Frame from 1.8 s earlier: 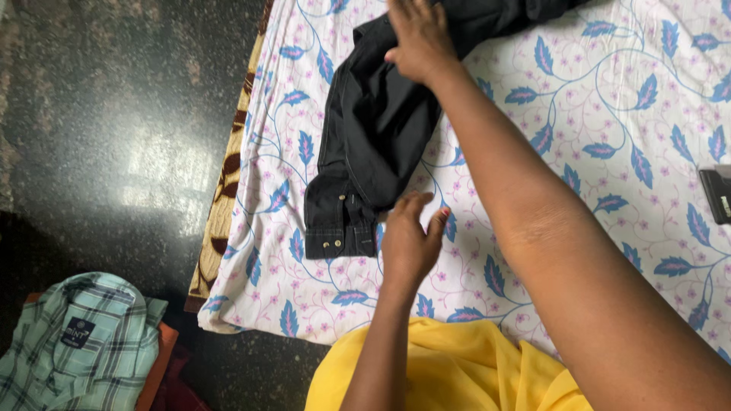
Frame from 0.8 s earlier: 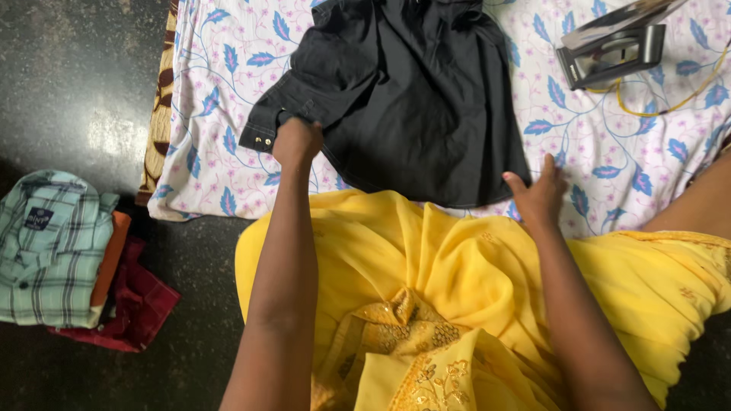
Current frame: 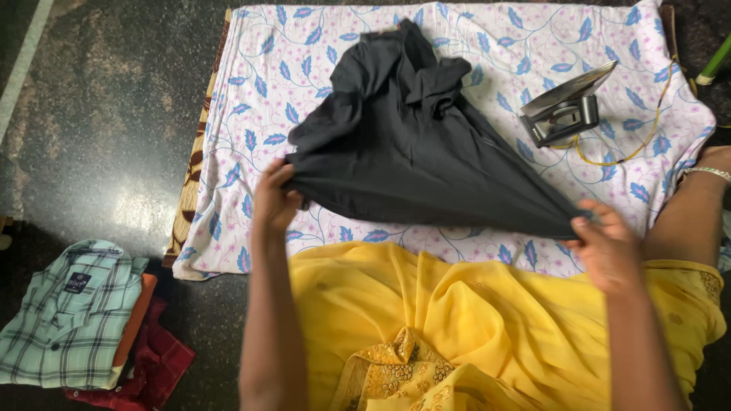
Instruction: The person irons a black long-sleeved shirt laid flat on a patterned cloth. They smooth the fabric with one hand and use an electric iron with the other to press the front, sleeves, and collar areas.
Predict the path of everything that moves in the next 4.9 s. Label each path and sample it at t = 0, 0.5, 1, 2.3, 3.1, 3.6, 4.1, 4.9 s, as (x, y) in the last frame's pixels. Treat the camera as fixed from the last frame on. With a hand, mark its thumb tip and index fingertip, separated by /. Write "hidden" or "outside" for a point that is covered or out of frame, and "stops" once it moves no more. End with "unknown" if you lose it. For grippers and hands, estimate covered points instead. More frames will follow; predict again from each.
black long-sleeved shirt: (405, 143) (392, 230) hidden (404, 107) (386, 115) (382, 114) (375, 117) (403, 117)
left hand: (290, 173)/(282, 170) (192, 40)/(192, 34) unknown
right hand: (576, 223)/(582, 207) outside unknown

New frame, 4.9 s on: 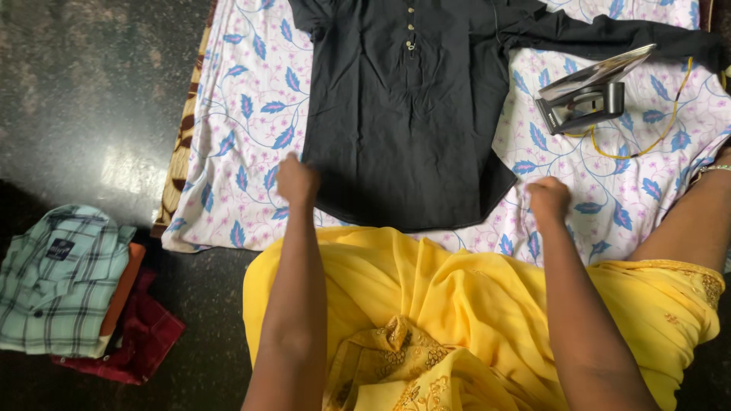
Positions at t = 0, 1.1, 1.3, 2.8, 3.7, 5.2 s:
black long-sleeved shirt: (409, 94) (421, 91) (424, 93) (417, 125) (406, 107) (406, 107)
electric iron with yellow cord: (586, 96) (586, 96) (586, 96) (586, 96) (563, 85) (413, 166)
left hand: (315, 164)/(302, 163) (311, 193)/(307, 191) (319, 185)/(313, 181) (399, 213)/(403, 207) (412, 247)/(405, 235) (373, 187)/(366, 174)
right hand: (528, 187)/(531, 189) (536, 211)/(558, 204) (479, 243)/(482, 230) (450, 216)/(446, 211) (561, 102)/(575, 97) (416, 159)/(433, 147)

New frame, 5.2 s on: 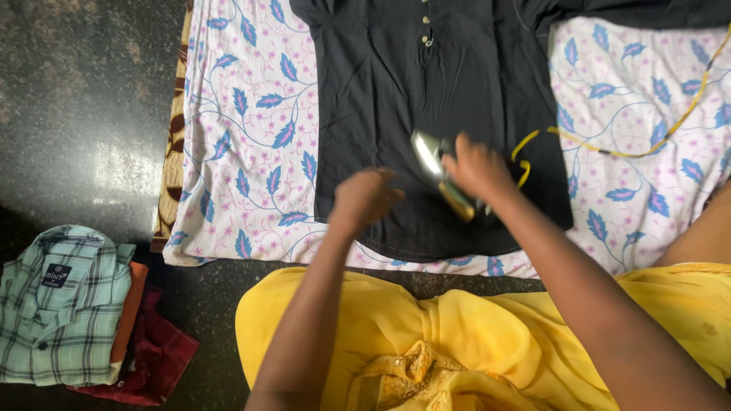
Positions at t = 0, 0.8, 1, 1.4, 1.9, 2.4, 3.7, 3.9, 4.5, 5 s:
electric iron with yellow cord: (449, 175) (417, 77) (408, 89) (381, 220) (394, 113) (376, 76) (345, 66) (337, 134) (373, 150) (392, 43)
left hand: (399, 195)/(390, 178) (333, 172)/(312, 167) (324, 178)/(320, 173) (335, 177)/(322, 173) (337, 158)/(318, 146) (334, 140)/(320, 132) (302, 116)/(303, 115) (305, 117)/(307, 117) (315, 119)/(319, 119) (318, 113)/(320, 112)
right hand: (444, 158)/(463, 144) (406, 46)/(428, 33) (394, 65)/(415, 48) (389, 211)/(405, 195) (390, 86)/(414, 81) (362, 49)/(387, 37) (336, 33)/(359, 27) (335, 116)/(354, 104) (373, 133)/(397, 128) (384, 13)/(407, 6)

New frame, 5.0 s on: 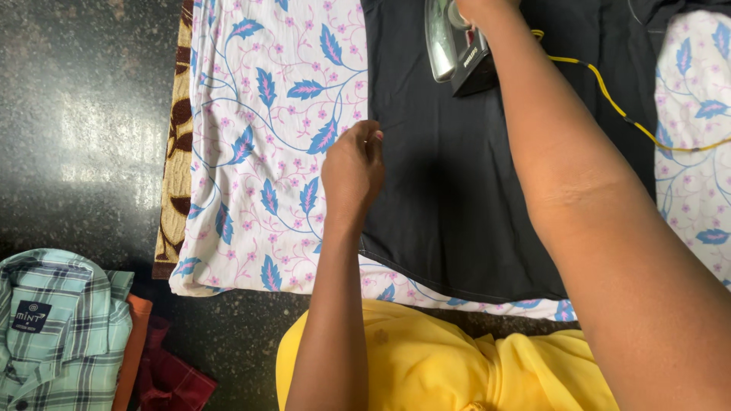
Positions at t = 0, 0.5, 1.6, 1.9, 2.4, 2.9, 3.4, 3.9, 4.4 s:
electric iron with yellow cord: (457, 40) (471, 208) (528, 82) (536, 183) (563, 146) (577, 180) (591, 216) (600, 84) (586, 185)
left hand: (376, 135)/(375, 130) (405, 166)/(403, 162) (442, 174)/(425, 143) (442, 177)/(426, 146) (442, 176)/(426, 144) (441, 174)/(426, 141) (452, 176)/(437, 142) (444, 177)/(429, 142) (446, 175)/(430, 140)
right hand: (451, 1)/outside (465, 185)/(488, 175) (531, 41)/(553, 36) (534, 153)/(554, 149) (568, 113)/(592, 111) unknown

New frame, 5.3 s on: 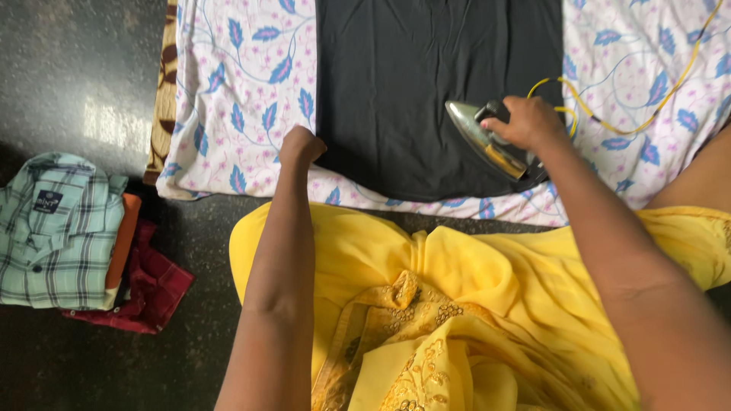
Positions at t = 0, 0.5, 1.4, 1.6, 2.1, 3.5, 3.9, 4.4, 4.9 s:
electric iron with yellow cord: (491, 139) (435, 166) (486, 77) (461, 69) (350, 129) (388, 159) (388, 150) (382, 138) (347, 33)
left hand: (320, 147)/(308, 146) (317, 155)/(303, 158) (353, 101)/(339, 81) (352, 97)/(339, 80) (309, 65)/(310, 66) (355, 101)/(355, 101) (406, 121)/(396, 124) (396, 124)/(369, 91) (340, 12)/outside
right hand: (482, 127)/(508, 117) (423, 172)/(439, 153) (480, 49)/(505, 51) (454, 41)/(474, 45) (353, 108)/(362, 105) (381, 132)/(396, 130) (392, 128)/(401, 130) (496, 140)/(519, 125) (481, 151)/(509, 132)

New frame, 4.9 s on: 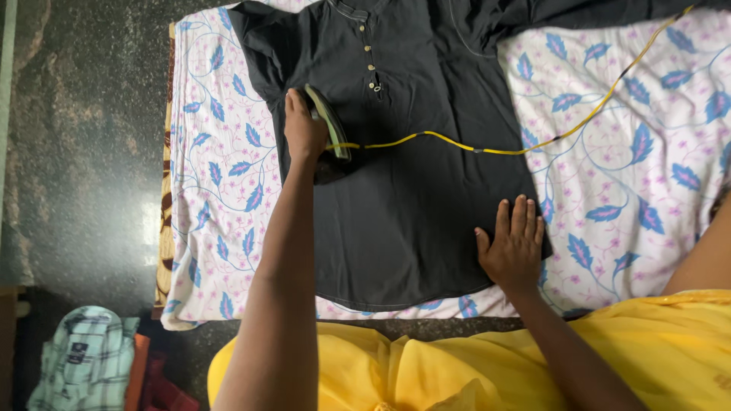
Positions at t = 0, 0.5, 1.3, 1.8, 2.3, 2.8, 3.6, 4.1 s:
electric iron with yellow cord: (323, 131) (341, 192) (318, 99) (379, 198) (378, 189) (383, 134) (406, 104) (403, 158)
left hand: (312, 116)/(290, 88) (338, 188)/(311, 158) (308, 81)/(285, 50) (376, 190)/(361, 155) (378, 182)/(364, 151) (381, 126)/(369, 89) (400, 91)/(395, 45) (406, 158)/(391, 118)
right hand: (478, 228)/(506, 202) (485, 222)/(513, 194) (472, 223)/(500, 197) (472, 220)/(500, 189) (421, 124)/(444, 85) (421, 126)/(442, 89) (466, 117)/(469, 93) (475, 119)/(476, 97)

